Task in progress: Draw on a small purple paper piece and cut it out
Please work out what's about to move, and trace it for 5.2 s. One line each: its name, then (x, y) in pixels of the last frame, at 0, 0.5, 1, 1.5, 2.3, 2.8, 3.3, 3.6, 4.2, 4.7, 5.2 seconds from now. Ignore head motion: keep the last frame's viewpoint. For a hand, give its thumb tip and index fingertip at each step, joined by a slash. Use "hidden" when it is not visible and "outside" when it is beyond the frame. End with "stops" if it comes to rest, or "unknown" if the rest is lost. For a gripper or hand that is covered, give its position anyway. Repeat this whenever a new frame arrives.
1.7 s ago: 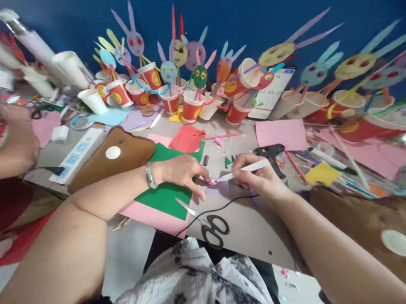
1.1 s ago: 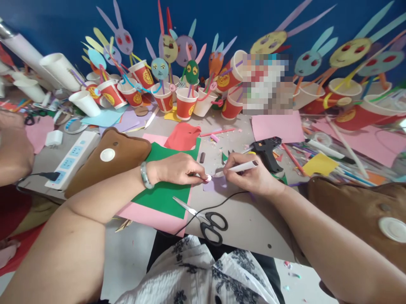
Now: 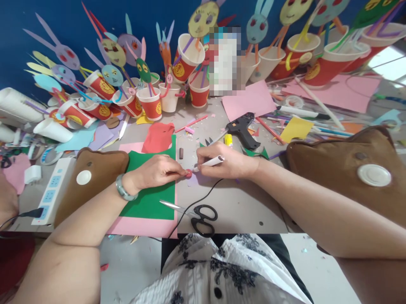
white marker pen: (210, 163) (212, 164) (208, 182) (207, 185) (213, 178) (214, 174) (213, 171) (213, 157) (205, 162) (205, 146) (203, 141)
small red round cap: (188, 174) (188, 175) (188, 174) (187, 173) (187, 174) (186, 174) (187, 174) (187, 174) (187, 174) (186, 174) (182, 163)
left hand: (186, 176)/(188, 177) (185, 176)/(187, 177) (184, 177)/(186, 176) (184, 177)/(186, 177) (185, 177)/(187, 178) (185, 177)/(188, 178) (185, 177)/(188, 179) (184, 177)/(188, 179) (188, 179)/(187, 177) (184, 188)/(190, 177) (183, 190)/(184, 195)
right hand: (203, 167)/(206, 169) (205, 171)/(207, 172) (195, 182)/(201, 188) (194, 184)/(204, 190) (196, 179)/(206, 183) (197, 175)/(206, 179) (202, 177)/(208, 179) (200, 166)/(206, 165) (195, 168)/(191, 167) (189, 154)/(192, 152) (190, 150)/(194, 152)

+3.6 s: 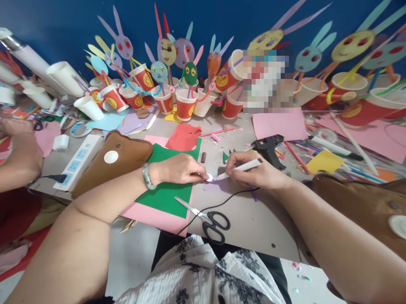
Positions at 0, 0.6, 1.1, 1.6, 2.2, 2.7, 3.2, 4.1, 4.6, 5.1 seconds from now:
white marker pen: (241, 168) (230, 171) (236, 156) (234, 151) (234, 157) (228, 161) (228, 165) (222, 170) stops
small red round cap: (209, 178) (209, 179) (209, 178) (207, 167) (214, 164) (220, 161) (216, 164) (213, 170) stops
small purple paper piece: (216, 185) (216, 185) (216, 185) (216, 185) (211, 172) (209, 170) (211, 175) (210, 180) (211, 180) (216, 185)
left hand: (205, 181)/(206, 183) (208, 183)/(205, 181) (202, 191)/(209, 182) (200, 192)/(200, 198) (204, 169)/(203, 172) (211, 188)/(208, 180) (200, 186)/(201, 190) (198, 189)/(203, 190) (204, 187)/(209, 186) (204, 184)/(215, 174)
right hand: (225, 174)/(231, 174) (220, 175)/(214, 173) (218, 160)/(218, 159) (219, 156)/(220, 160) (219, 162)/(221, 150) (219, 163)/(217, 155) (218, 166)/(216, 158) (216, 172)/(210, 165) stops

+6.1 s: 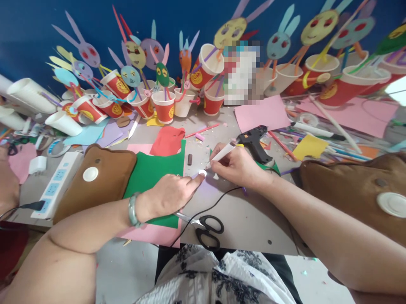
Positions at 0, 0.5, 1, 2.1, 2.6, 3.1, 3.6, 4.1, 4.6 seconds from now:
white marker pen: (221, 155) (220, 157) (220, 158) (223, 160) (221, 158) (224, 153) (220, 155) (225, 148) (195, 156)
left hand: (187, 186)/(203, 174) (187, 187)/(203, 173) (190, 184)/(203, 174) (190, 183)/(203, 173) (190, 183)/(203, 173) (191, 183)/(203, 174) (189, 184)/(203, 174) (187, 186)/(204, 172) (201, 200)/(202, 175)
right hand: (214, 164)/(214, 165) (213, 167)/(215, 168) (212, 169)/(217, 169) (215, 168)/(217, 168) (214, 168)/(217, 169) (218, 163)/(217, 160) (208, 157)/(203, 155) (207, 153)/(207, 152) (185, 164)/(196, 168)

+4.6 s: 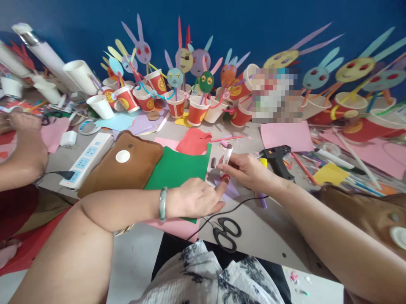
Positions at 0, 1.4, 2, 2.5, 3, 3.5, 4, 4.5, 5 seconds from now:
white marker pen: (226, 160) (221, 158) (252, 153) (239, 180) (273, 164) (265, 170) (246, 183) (243, 184) (243, 183)
small red round cap: (225, 178) (225, 178) (225, 178) (236, 171) (247, 163) (238, 169) (227, 182) stops
small purple paper piece: (230, 190) (230, 190) (230, 190) (230, 190) (226, 187) (228, 184) (225, 176) stops
left hand: (223, 203)/(225, 179) (226, 210)/(225, 179) (213, 191)/(227, 179) (222, 187)/(226, 181) (213, 188)/(208, 190) (213, 187)/(214, 186) (214, 182)/(213, 181) stops
right hand: (216, 165)/(223, 171) (213, 163)/(223, 171) (234, 151)/(230, 151) (227, 182)/(224, 174) (248, 163)/(255, 153) (243, 172)/(246, 161) (230, 184)/(230, 176) stops

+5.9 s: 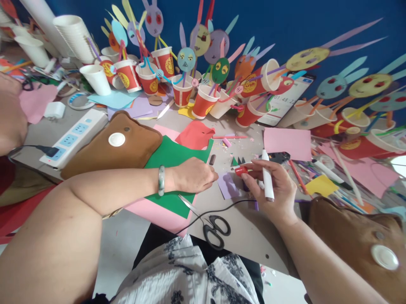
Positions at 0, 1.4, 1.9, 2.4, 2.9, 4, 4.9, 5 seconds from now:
white marker pen: (267, 177) (242, 183) (237, 184) (237, 184) (236, 183) (236, 184) stops
small red round cap: (240, 171) (224, 179) (221, 179) (220, 181) hidden (223, 178) (221, 172) (221, 173)
small purple paper piece: (228, 186) (221, 176) hidden hidden hidden (229, 183) stops
left hand: (210, 180)/(206, 181) (211, 180)/(207, 182) (209, 179)/(208, 182) (215, 179)/(221, 178) (216, 181)/(220, 181) (222, 181)/(220, 180) (224, 175)/(221, 168) (224, 176)/(221, 170)
right hand: (243, 175)/(252, 162) (226, 182)/(227, 173) (225, 184)/(224, 174) (224, 183)/(224, 175) (223, 183)/(224, 174) (232, 186)/(227, 177) (235, 187)/(231, 181) (235, 187)/(232, 180)

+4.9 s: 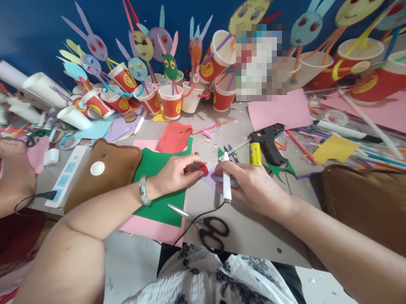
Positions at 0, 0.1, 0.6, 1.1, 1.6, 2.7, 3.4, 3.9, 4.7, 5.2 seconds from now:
white marker pen: (226, 178) (226, 179) (228, 175) (227, 175) (228, 175) (242, 178) (238, 185) (239, 188) (240, 181) (239, 182)
small red round cap: (203, 170) (203, 171) (206, 177) (207, 181) stops
left hand: (205, 172)/(204, 165) (206, 174)/(204, 167) (208, 180)/(208, 174) (210, 184)/(212, 181) (205, 183)/(210, 182) (194, 182)/(211, 181) stops
right hand: (223, 181)/(217, 175) (223, 181)/(217, 175) (220, 180)/(217, 173) (220, 179)/(218, 173) (221, 180)/(217, 173) (223, 179)/(228, 184) (220, 181)/(224, 185) (222, 185)/(225, 190) stops

